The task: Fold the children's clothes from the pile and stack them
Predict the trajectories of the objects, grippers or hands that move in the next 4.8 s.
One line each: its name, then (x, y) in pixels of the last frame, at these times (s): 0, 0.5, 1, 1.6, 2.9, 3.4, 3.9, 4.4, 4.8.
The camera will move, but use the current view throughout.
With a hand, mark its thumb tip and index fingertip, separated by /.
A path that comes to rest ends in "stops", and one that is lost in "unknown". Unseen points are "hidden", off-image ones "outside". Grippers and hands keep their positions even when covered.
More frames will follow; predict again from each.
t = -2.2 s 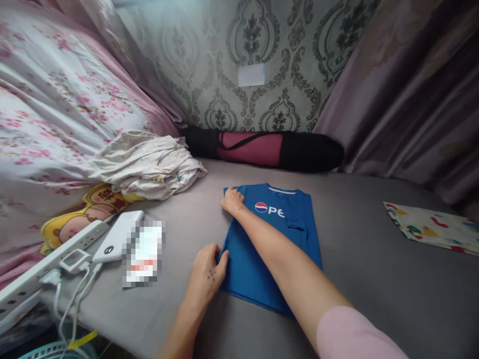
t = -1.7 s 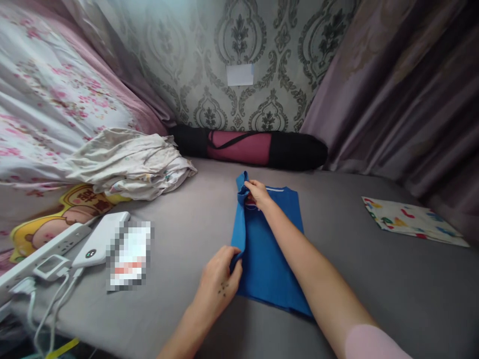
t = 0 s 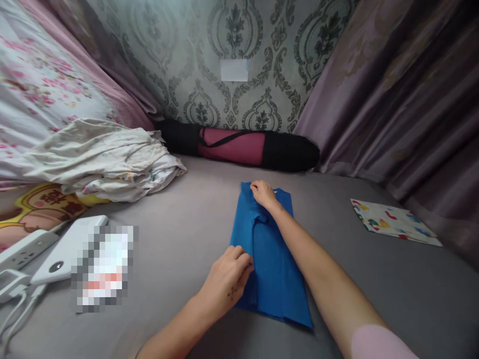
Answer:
left hand: (251, 265)/(255, 269) (259, 283)/(255, 248) (260, 273)/(258, 250) (250, 256)/(250, 242) (218, 231)/(222, 227) (220, 230)/(220, 226) (228, 237)/(231, 234) (258, 280)/(255, 252) (259, 280)/(255, 253)
right hand: (253, 186)/(249, 188) (246, 184)/(245, 185) (249, 179)/(246, 181) (239, 186)/(242, 179) (224, 234)/(227, 215) (215, 337)/(206, 286) (238, 259)/(237, 234) (273, 252)/(282, 232) (282, 225)/(276, 222)

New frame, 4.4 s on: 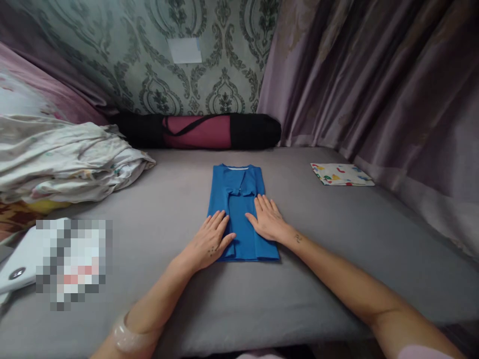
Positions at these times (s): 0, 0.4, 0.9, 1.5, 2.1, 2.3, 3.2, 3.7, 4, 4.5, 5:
blue child's T-shirt: (239, 209) (241, 210) (240, 209) (240, 209) (240, 209) (239, 211) (240, 199) (240, 196) stops
left hand: (234, 237)/(231, 218) (235, 236)/(231, 219) (232, 232)/(230, 218) (239, 243)/(234, 220) (233, 271)/(233, 238) (220, 263)/(226, 248) (221, 228)/(231, 225) (226, 195)/(230, 195) (224, 196)/(220, 192) (210, 198)/(211, 191) (223, 213)/(227, 202)
right hand: (246, 214)/(254, 199) (253, 192)/(248, 192) (263, 186)/(255, 183) (249, 222)/(253, 204) (251, 284)/(244, 251) (268, 272)/(255, 256) (272, 228)/(266, 234) (261, 195)/(259, 203) (258, 196)/(259, 194) (263, 196)/(260, 189) (243, 212)/(239, 197)

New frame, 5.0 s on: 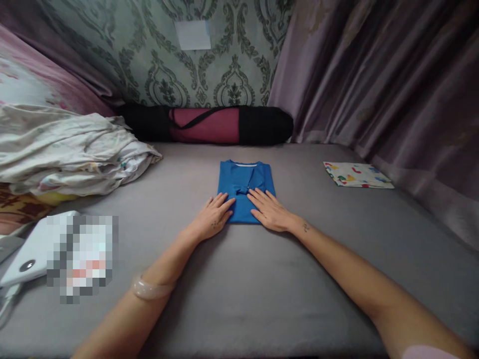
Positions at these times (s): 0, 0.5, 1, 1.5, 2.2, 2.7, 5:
left hand: (232, 212)/(235, 200) (206, 195)/(213, 187) (203, 193)/(210, 186) (234, 213)/(234, 202) (236, 228)/(235, 200) (235, 225)/(235, 202) (225, 189)/(227, 193)
right hand: (253, 212)/(248, 196) (224, 214)/(217, 199) (214, 229)/(204, 213) (249, 216)/(259, 197) (261, 212)/(266, 197) (263, 216)/(262, 200) (275, 187)/(272, 187)

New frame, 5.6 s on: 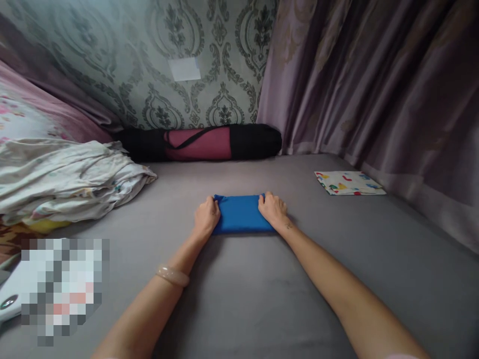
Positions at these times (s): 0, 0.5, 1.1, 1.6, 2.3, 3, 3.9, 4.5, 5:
blue child's T-shirt: (241, 214) (235, 214) (236, 215) (236, 215) (236, 215) (236, 215) (242, 215) (241, 212) (248, 197)
left hand: (216, 202)/(216, 203) (209, 200)/(211, 201) (221, 209)/(218, 202) (202, 203)/(205, 200) (197, 200)/(201, 197) (230, 213)/(224, 201) (222, 202)/(215, 199) (231, 197)/(224, 190) (229, 186)/(228, 176)
right hand: (262, 197)/(266, 200) (259, 198)/(256, 196) (245, 207)/(250, 196) (223, 211)/(225, 199) (204, 215)/(209, 202) (238, 210)/(243, 199) (262, 199)/(262, 196) (261, 204)/(257, 185) (272, 188)/(267, 183)

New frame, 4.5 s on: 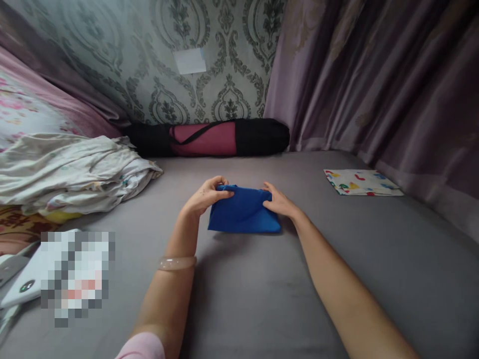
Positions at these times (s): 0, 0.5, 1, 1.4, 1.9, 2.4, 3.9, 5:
blue child's T-shirt: (244, 210) (251, 195) (248, 205) stops
left hand: (234, 195)/(227, 188) (232, 183)/(231, 173) (219, 214)/(227, 215) (221, 207)/(228, 209) (216, 204)/(221, 205) (214, 199)/(217, 200) (242, 201)/(234, 191) (272, 233)/(269, 215)
right hand: (265, 203)/(262, 183) (277, 186)/(273, 181) (279, 219)/(267, 218) (257, 191)/(258, 180) (252, 201)/(256, 190) (230, 207)/(230, 195) (249, 203)/(252, 192) (270, 203)/(274, 204)

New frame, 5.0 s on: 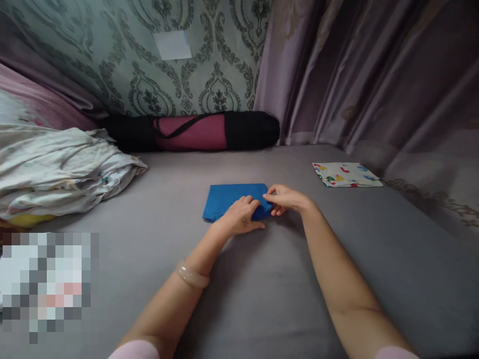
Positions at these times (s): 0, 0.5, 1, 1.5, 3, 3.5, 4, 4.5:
blue child's T-shirt: (237, 201) (234, 200) (256, 192) (260, 199) (357, 159) (350, 170) stops
left hand: (263, 226)/(259, 208) (255, 203)/(260, 198) (253, 190)/(261, 183) (253, 177)/(254, 165) (245, 194)/(242, 193) stops
right hand: (260, 196)/(265, 197) (267, 205)/(257, 181) (264, 200)/(259, 196) (293, 215)/(270, 185) (383, 159)/(370, 156) unknown

